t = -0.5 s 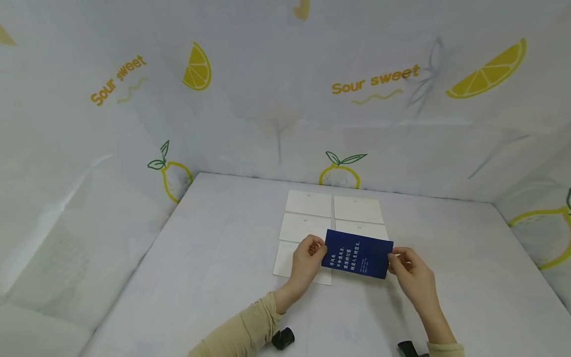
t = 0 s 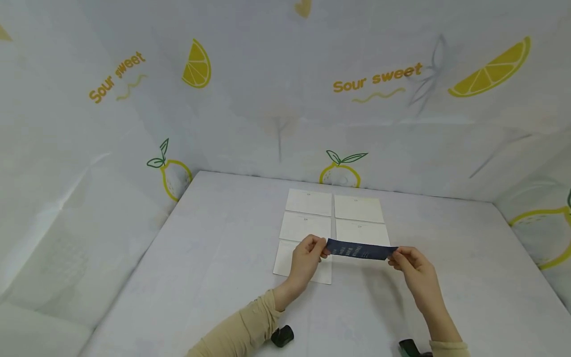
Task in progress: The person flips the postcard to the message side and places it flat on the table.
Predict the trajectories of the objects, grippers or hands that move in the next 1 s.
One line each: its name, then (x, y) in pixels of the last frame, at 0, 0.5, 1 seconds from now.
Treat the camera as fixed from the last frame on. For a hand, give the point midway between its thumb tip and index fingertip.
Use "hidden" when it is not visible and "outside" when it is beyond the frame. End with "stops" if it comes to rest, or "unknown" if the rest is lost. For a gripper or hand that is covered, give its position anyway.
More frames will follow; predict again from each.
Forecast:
blue and white postcard: (361, 250) (363, 252) (366, 266)
left hand: (334, 244) (341, 250) (349, 263)
right hand: (400, 253) (403, 254) (399, 267)

